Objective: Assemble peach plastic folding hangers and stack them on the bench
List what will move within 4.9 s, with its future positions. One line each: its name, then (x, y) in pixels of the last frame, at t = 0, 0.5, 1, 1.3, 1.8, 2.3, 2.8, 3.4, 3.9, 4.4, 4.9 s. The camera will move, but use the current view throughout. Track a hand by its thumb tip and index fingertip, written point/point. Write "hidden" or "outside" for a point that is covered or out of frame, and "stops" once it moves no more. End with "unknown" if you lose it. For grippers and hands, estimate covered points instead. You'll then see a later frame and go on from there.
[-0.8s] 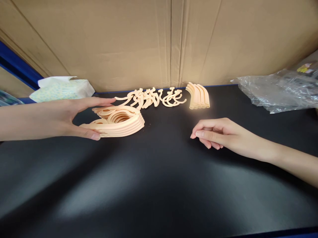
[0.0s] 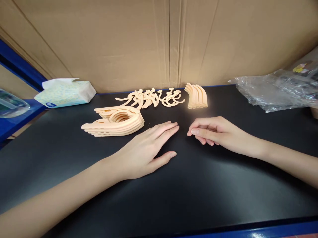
peach curved hanger arm: hidden hidden hidden hidden hidden hidden hidden (206, 86) (202, 89) (189, 136) (189, 136)
peach curved hanger arm: hidden hidden hidden hidden hidden hidden hidden (206, 84) (202, 85) (190, 130) (189, 131)
left hand: (175, 154)/(181, 129) (180, 143)/(174, 121) (173, 146)/(173, 125) (173, 147)/(173, 125) (173, 146)/(173, 125) (173, 147)/(174, 125) (173, 146)/(174, 125) (172, 146)/(174, 126) (172, 145)/(173, 120) (168, 134)/(169, 128) (167, 135)/(168, 131)
right hand: (191, 131)/(190, 139) (188, 137)/(179, 123) (189, 141)/(180, 123) (199, 114)/(196, 103) (205, 102)/(198, 99) (204, 92)/(207, 89) (197, 95)/(204, 89) (207, 94)/(207, 87) (205, 100)/(201, 85) (199, 144)/(183, 131) (197, 140)/(184, 130)

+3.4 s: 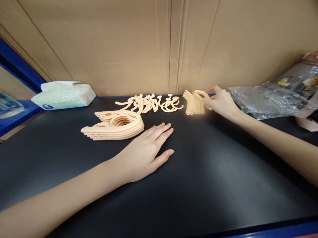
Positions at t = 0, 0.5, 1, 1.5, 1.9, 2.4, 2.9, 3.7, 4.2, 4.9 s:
peach curved hanger arm: (203, 94) (201, 97) (189, 141) (188, 141) (188, 141) (187, 141) (187, 141) (186, 142) (188, 153) (186, 152)
peach curved hanger arm: (203, 92) (201, 94) (190, 135) (189, 136) (189, 136) (188, 137) (188, 137) (187, 138) (187, 148) (184, 147)
left hand: (172, 151)/(174, 131) (172, 150)/(173, 125) (168, 138)/(169, 133) (167, 140)/(168, 136) (168, 142)/(168, 138) (171, 142)/(171, 136) (172, 144)/(171, 134) (170, 143)/(170, 134) (171, 151)/(170, 148) (170, 151)/(168, 147)
right hand: (204, 101)/(204, 95) (203, 107)/(199, 93) (198, 149)/(183, 136) (196, 145)/(184, 135) (195, 144)/(185, 137) (192, 145)/(185, 139) (192, 144)/(186, 140) (191, 146)/(186, 140) (190, 140)/(186, 135) (190, 129)/(185, 126)

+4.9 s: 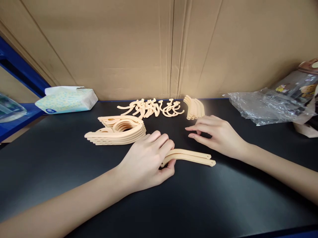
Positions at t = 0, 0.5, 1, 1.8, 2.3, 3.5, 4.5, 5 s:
peach plastic hanger hook: (166, 115) (166, 115) (167, 116) (189, 140) (190, 140) (193, 140) stops
peach notched hanger clip piece: (131, 106) (131, 106) (131, 106) (131, 106) (131, 106) hidden (130, 105) (131, 99)
left hand: (172, 156)/(171, 153) (177, 160)/(171, 151) (175, 155)/(171, 151) (174, 157)/(169, 155) (174, 156)/(170, 155) (152, 105)/(149, 111) (131, 107)/(120, 111) (124, 104)/(122, 107)
right hand: (191, 135)/(187, 132) (174, 117)/(175, 116) (174, 112)/(174, 115) (200, 146)/(196, 147) (204, 148)/(198, 148) (206, 139)/(198, 139) stops

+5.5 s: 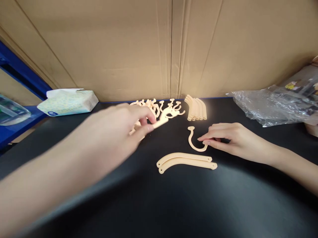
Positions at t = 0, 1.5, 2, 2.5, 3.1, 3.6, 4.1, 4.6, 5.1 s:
peach notched hanger clip piece: (163, 117) (172, 142) (172, 142) (172, 142) (172, 142) (171, 138) (173, 139) (170, 140) (170, 140)
peach notched hanger clip piece: hidden (148, 107) (159, 117) (176, 131) (173, 137) (172, 132) (175, 133) (171, 135) (171, 135)
left hand: (150, 124)/(150, 127) (150, 107)/(144, 106) unknown
right hand: (205, 142)/(199, 143) (205, 143)/(199, 145) (205, 142)/(199, 143) (204, 145)/(200, 146) (204, 141)/(199, 140) (205, 142)/(198, 140) (203, 143)/(196, 140) (203, 138)/(197, 135) (201, 140)/(193, 134)

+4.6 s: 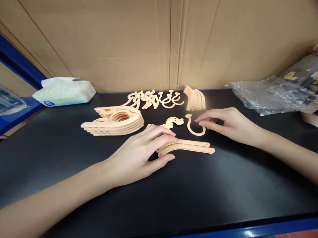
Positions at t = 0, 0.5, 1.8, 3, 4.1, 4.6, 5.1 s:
peach curved hanger arm: (186, 147) (186, 147) (186, 147) (189, 167) (165, 138) (172, 138) (171, 142)
peach plastic hanger hook: (190, 130) (193, 132) (203, 125) (200, 110) (197, 113) (193, 108) (189, 110)
left hand: (172, 154)/(179, 143) (170, 155)/(177, 145) (171, 161)/(166, 152) (171, 148)/(168, 147) (169, 140)/(167, 146) (174, 137)/(168, 145) (166, 147)/(173, 147)
right hand: (201, 124)/(195, 123) (198, 126)/(191, 122) (208, 119)/(207, 122) (192, 131)/(194, 132) (189, 132)/(194, 129) (188, 121)/(189, 120) (183, 126)/(187, 120)

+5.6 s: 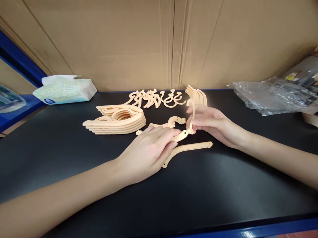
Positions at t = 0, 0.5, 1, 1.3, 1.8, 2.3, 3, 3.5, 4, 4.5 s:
left hand: (174, 143)/(179, 140) (176, 142)/(180, 136) (175, 142)/(180, 135) (174, 140)/(180, 133) (175, 142)/(182, 135) (176, 141)/(181, 134) (177, 141)/(180, 135) (179, 144)/(179, 140) (174, 139)/(177, 135) (177, 141)/(178, 136)
right hand: (190, 122)/(188, 115) (188, 124)/(186, 116) (187, 124)/(189, 120) (186, 123)/(186, 112) (186, 123)/(183, 114) (189, 123)/(181, 109) (187, 122)/(185, 112) (187, 123)/(187, 112) (187, 122)/(185, 110) (187, 122)/(188, 111)

